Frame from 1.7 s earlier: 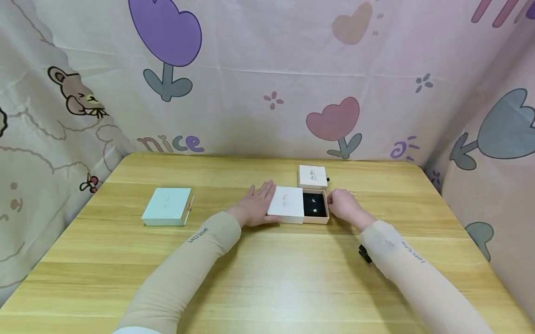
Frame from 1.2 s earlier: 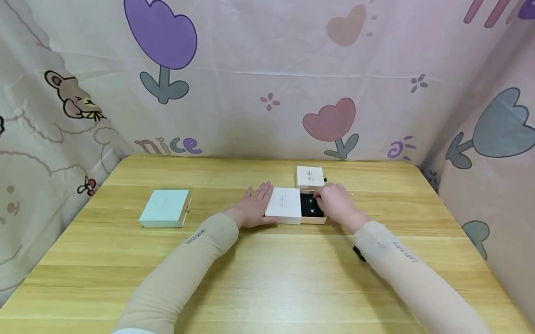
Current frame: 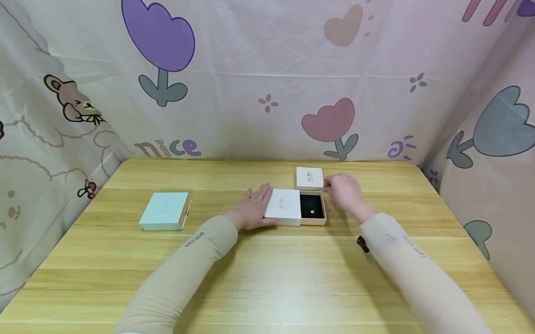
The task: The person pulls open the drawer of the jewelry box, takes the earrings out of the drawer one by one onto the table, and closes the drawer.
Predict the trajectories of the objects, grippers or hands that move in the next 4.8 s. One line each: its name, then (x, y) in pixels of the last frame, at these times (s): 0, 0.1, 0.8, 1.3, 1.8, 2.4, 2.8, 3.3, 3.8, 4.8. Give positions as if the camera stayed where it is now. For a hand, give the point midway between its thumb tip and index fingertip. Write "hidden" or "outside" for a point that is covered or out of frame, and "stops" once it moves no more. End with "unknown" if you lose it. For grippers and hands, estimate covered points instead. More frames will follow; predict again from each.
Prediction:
small star earring: (324, 189) (336, 187) (354, 194) stops
right hand: (322, 191) (332, 187) (354, 195) (355, 194) (332, 185) (308, 213) (310, 213) (312, 213) (313, 213) (312, 205)

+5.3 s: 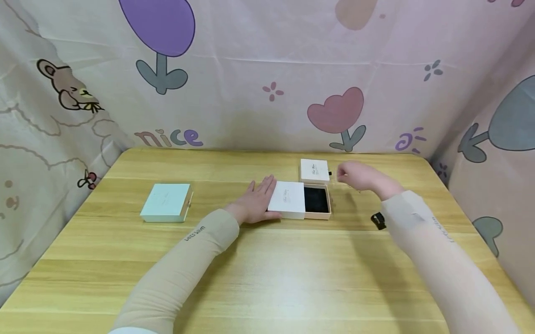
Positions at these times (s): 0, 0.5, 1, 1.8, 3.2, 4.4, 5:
small star earring: (338, 180) (367, 190) (366, 195) hidden hidden hidden hidden
right hand: (337, 181) (373, 190) (369, 195) (358, 189) (322, 205) (306, 203) (301, 202)

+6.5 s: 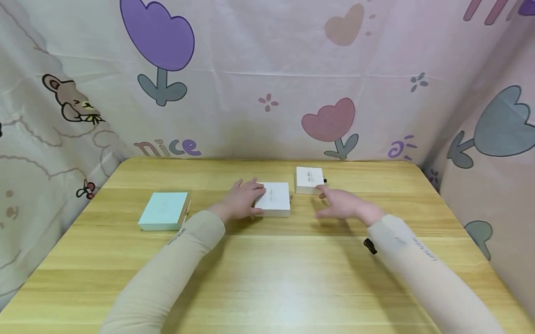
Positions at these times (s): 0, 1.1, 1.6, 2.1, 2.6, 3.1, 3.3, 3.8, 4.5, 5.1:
larger white jewelry box: (273, 199) (273, 177) stops
mint green jewelry box: (165, 211) (165, 211) (165, 211) (179, 208) (218, 206) (228, 206) (228, 206) (238, 205) (259, 208) (279, 210)
left hand: (260, 202) (261, 185) unknown
right hand: (311, 201) (326, 202) (326, 203) (326, 204) (325, 207) (327, 208) (327, 209) (325, 210) (321, 211) (313, 207)

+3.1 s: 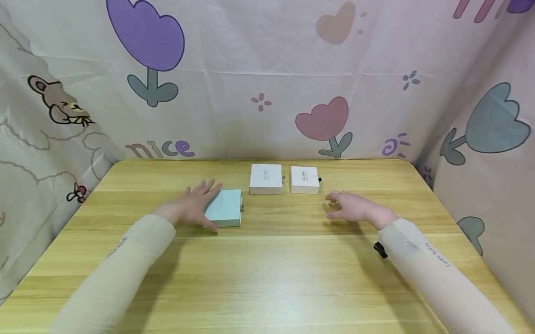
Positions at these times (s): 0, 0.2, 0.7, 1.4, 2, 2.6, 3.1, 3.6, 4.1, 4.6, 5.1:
mint green jewelry box: (222, 207) (222, 208) (233, 206) (254, 208) (273, 210) (277, 209) stops
right hand: (322, 207) (322, 208) (320, 209) (316, 210) (308, 206) (294, 210) (293, 211) (297, 211) (304, 211) (309, 211) (312, 212)

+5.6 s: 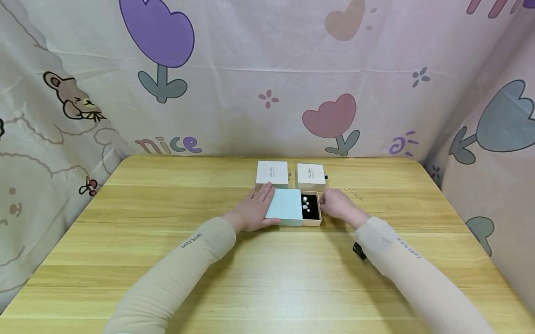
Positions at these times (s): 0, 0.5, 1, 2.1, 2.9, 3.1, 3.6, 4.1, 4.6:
pearl drop earring: (306, 199) (306, 199) (306, 199) (306, 199) (309, 200) (310, 200) (312, 195) (343, 183) (361, 190)
right hand: (320, 209) (323, 210) (324, 209) (309, 201) (306, 202) (306, 202) (312, 197) (341, 182) (363, 190)

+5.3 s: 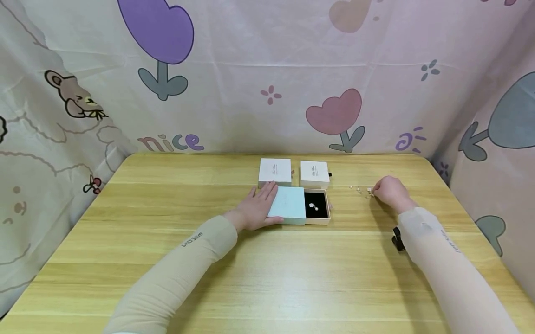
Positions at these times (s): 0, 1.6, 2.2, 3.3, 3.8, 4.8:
pearl drop earring: (313, 206) (313, 206) (313, 206) (340, 190) (371, 198) (378, 201)
right hand: (372, 194) (311, 213) (316, 211) (337, 188) (371, 196) (378, 203)

